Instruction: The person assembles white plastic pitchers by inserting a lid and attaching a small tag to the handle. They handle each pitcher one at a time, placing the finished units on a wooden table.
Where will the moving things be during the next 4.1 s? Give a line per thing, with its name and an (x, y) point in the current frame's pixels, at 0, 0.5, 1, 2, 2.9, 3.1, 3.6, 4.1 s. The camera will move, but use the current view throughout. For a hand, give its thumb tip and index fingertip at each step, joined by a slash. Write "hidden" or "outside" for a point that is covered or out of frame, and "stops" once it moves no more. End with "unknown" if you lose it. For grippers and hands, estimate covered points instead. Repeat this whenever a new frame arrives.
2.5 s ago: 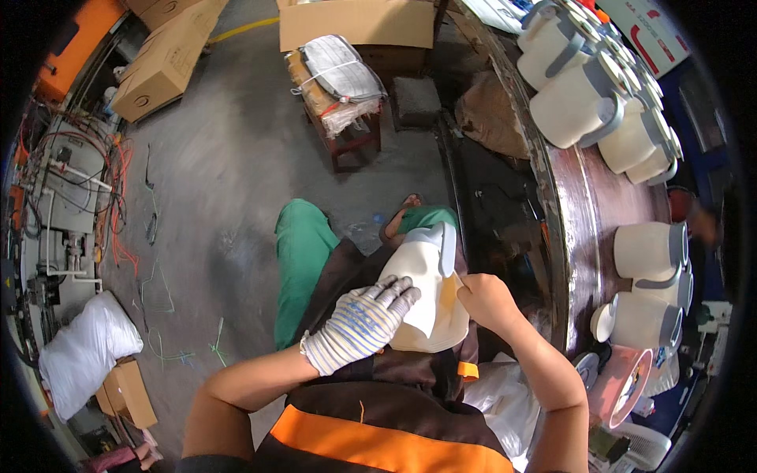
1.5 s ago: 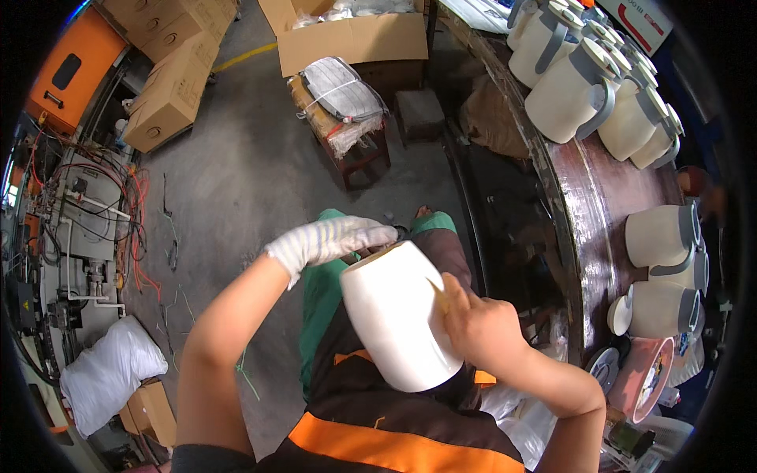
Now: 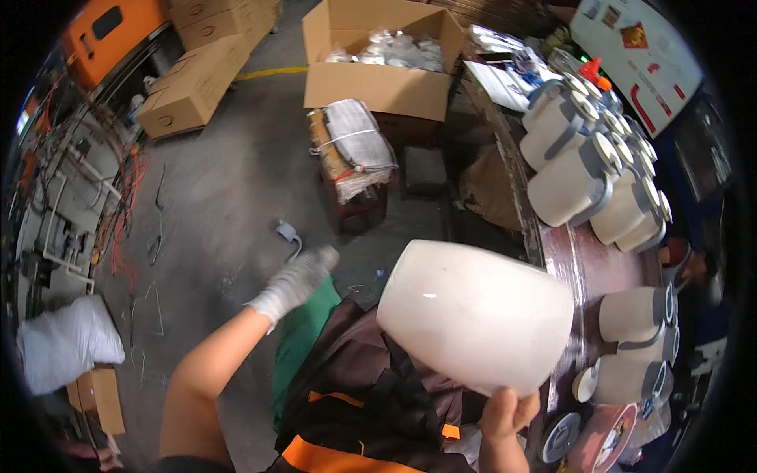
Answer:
white pitcher body shell: (475, 315) (456, 287) (420, 296) (413, 305) (655, 412) hidden hidden hidden
left hand: (339, 253)/(338, 251) (325, 256)/(342, 260) (289, 185)/(332, 183) (375, 240)/(401, 240) (435, 323)/(426, 321) (414, 310)/(403, 309) (415, 298)/(407, 294) (367, 248)/(367, 250)
right hand: (492, 383)/(494, 363) (504, 347)/(501, 323) (468, 321)/(445, 311) (449, 341)/(431, 331) (613, 461)/(607, 450) unknown

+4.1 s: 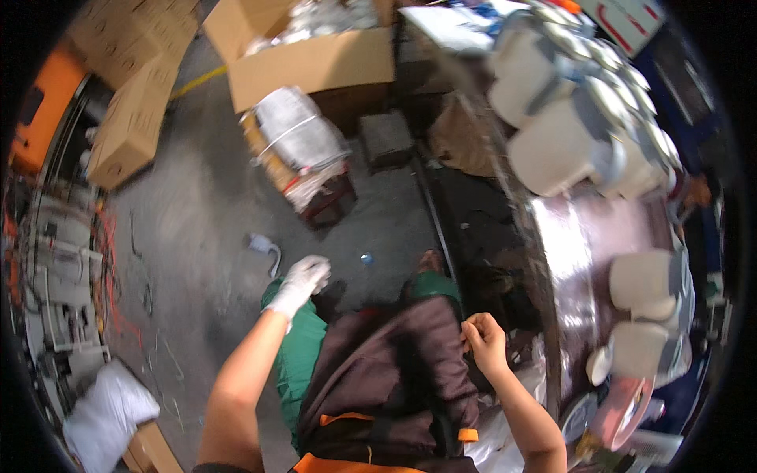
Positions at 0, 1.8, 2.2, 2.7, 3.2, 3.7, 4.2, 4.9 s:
gray spout and handle piece: (264, 248) (302, 239) (321, 256) (328, 265) (360, 237) (616, 432) (674, 327) (711, 300)
round hang tag: (365, 258) (365, 258) (355, 264) hidden hidden hidden (525, 365) (466, 384)
left hand: (326, 266)/(328, 265) (290, 268)/(293, 260) (299, 257)/(304, 260) (305, 258)/(310, 262) (335, 246)/(346, 251) (489, 328)/(485, 289) (566, 281)/(572, 255) (587, 253)/(596, 232)
right hand: (464, 324)/(465, 325) (364, 268)/(370, 267) (356, 269)/(361, 262) (360, 258)/(360, 261) (392, 308)/(397, 306) (419, 389)/(423, 373) (542, 364)/(548, 357) (469, 387)/(475, 387)

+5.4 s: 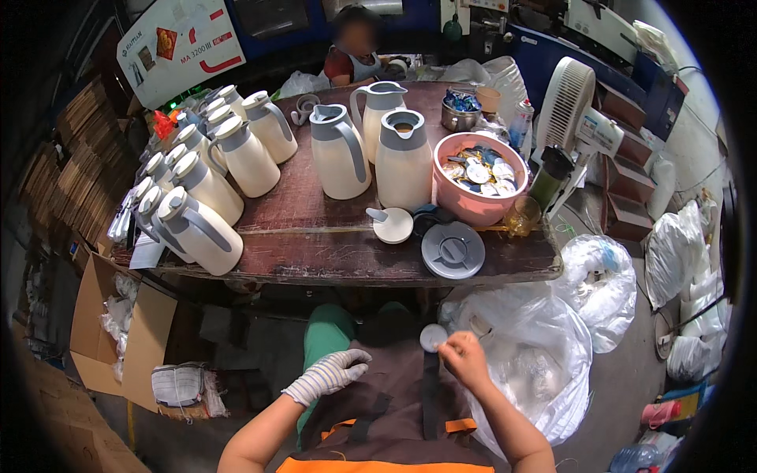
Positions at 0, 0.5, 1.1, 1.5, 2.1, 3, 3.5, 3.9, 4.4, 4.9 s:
round hang tag: (433, 338) (496, 170) hidden hidden hidden hidden hidden hidden hidden hidden
white pitcher with gray handle: (403, 162) (403, 162) (406, 142) (357, 353) (326, 352) (354, 346) (352, 351) (346, 349) (349, 337) (335, 356)
white lid with gray lever: (393, 225) (393, 225) (393, 225) (393, 225) (368, 234) (402, 299) (379, 334) (374, 330) (383, 309) (345, 338)
left hand: (364, 366)/(367, 359) (351, 365)/(357, 361) (351, 321)/(357, 323) (334, 316)/(344, 291) (296, 339)/(298, 321) (392, 362)/(391, 332) (341, 329)/(339, 317) (328, 346)/(334, 334) (368, 346)/(366, 323) (336, 370)/(340, 362)
right hand: (443, 347)/(446, 343) (494, 169)/(507, 153) (414, 142)/(427, 129) (388, 372)/(384, 341) (366, 246)/(371, 217) (393, 306)/(401, 292) (382, 330)/(376, 305) (382, 363)/(376, 306) (378, 339)/(385, 294) (332, 362)/(320, 317)

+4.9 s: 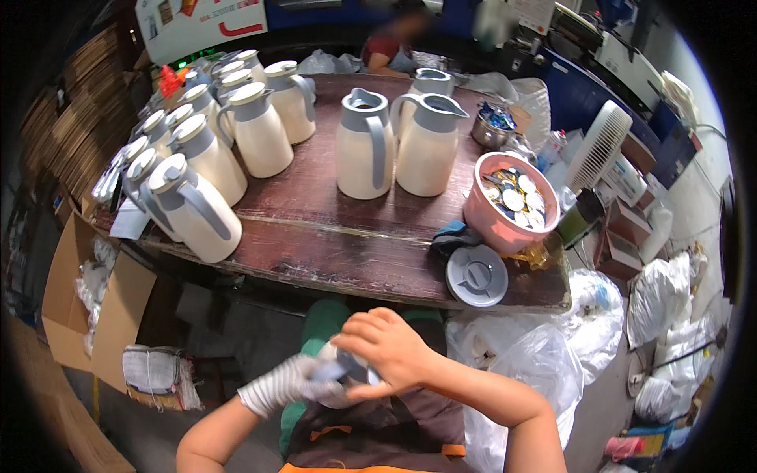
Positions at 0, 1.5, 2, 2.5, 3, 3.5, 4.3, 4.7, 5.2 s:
white pitcher with gray handle: (339, 372) (376, 341) (369, 339) (370, 365) (272, 190) (255, 168) (313, 236) (299, 235) (290, 220)
white lid with gray lever: (371, 369) (368, 284) (360, 287) (380, 304) (256, 137) (234, 124) (309, 184) (294, 179) (274, 174)
round hang tag: hidden (368, 341) (382, 347) (421, 324) (264, 181) (242, 176) (371, 204) (329, 234) (339, 241)
left hand: (345, 393)/(348, 382) (360, 332)/(361, 332) (360, 356)/(365, 345) (353, 349)/(351, 350) (262, 201)/(254, 200) (253, 190)/(230, 182) (293, 264)/(271, 241) (275, 228)/(264, 206) (266, 212)/(253, 202)
right hand: (349, 391)/(339, 339) (403, 357)/(401, 355) (373, 358)/(362, 335) (413, 336)/(426, 334) (384, 242)/(396, 213) (371, 197)/(386, 183) (372, 202)/(380, 205) (334, 240)/(339, 238) (345, 244)/(352, 243)

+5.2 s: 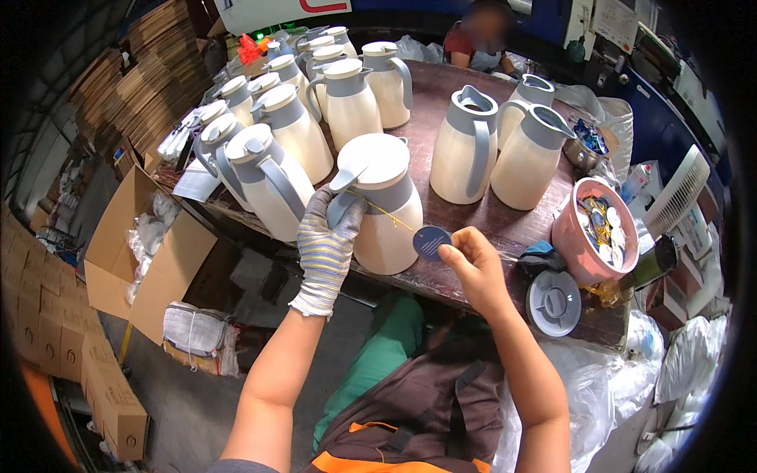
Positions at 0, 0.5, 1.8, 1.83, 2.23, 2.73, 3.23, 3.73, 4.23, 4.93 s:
white pitcher with gray handle: (381, 210) (354, 151) stops
white lid with gray lever: (373, 160) (341, 103) (334, 97) stops
round hang tag: (432, 242) (350, 150) (348, 142) stops
white pitcher with gray handle: (464, 147) (468, 154) (466, 364) (468, 365) (467, 375) (442, 380) (442, 383) (433, 379) (424, 372) (436, 375)
white lid with gray lever: hidden hidden hidden hidden (551, 383) (503, 392) (485, 396) (472, 404) (481, 379) (482, 377)
left hand: (362, 201)/(347, 186) (358, 160)/(322, 133) (451, 363)/(453, 348) (451, 364)/(454, 349) (458, 396)/(457, 371) (450, 411)/(459, 387) (454, 371)/(459, 352) (467, 348)/(469, 338) (456, 346)/(464, 335) (444, 365)/(449, 344)
right hand: (441, 250)/(448, 250) (455, 190)/(459, 179) (521, 388)/(540, 379) (519, 386)/(538, 376) (555, 387)/(556, 365) (487, 404)/(511, 361) (460, 418)/(477, 382) (454, 422)/(461, 390) (460, 408)/(466, 383) (462, 386)/(480, 353)

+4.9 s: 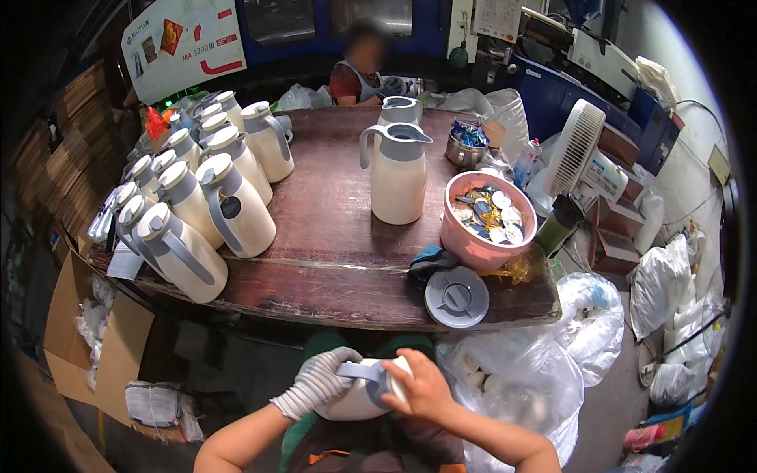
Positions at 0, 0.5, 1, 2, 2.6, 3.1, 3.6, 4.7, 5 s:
white pitcher with gray handle: (357, 390) (351, 392) (368, 375) (359, 363) (349, 363) (345, 381) (265, 262) (271, 226) (285, 223)
white lid with gray lever: (399, 381) (395, 389) (383, 324) (355, 312) (343, 314) (345, 326) (245, 207) (252, 181) (261, 178)
round hang tag: hidden hidden hidden (357, 365) (364, 363) (395, 361) (247, 249) (243, 227) (250, 226)
white pitcher with gray handle: (399, 174) (399, 174) (399, 174) (399, 174) (399, 174) (399, 174) (399, 174) (377, 326) (364, 391)
left hand: (361, 379)/(360, 361) (354, 374)/(359, 357) (366, 381)/(373, 382) (355, 372)/(353, 359) (346, 375)/(346, 358) (330, 371)/(329, 375) (254, 284)/(247, 273) (241, 225)/(230, 209) (326, 369)/(322, 333)
right hand: (384, 394)/(387, 360) (374, 432)/(368, 390) (449, 255)/(445, 248) (378, 364)/(380, 353) (363, 375)/(355, 356) (394, 364)/(405, 362) (385, 248)/(387, 231) (406, 348)/(413, 328) (394, 398)/(398, 384)

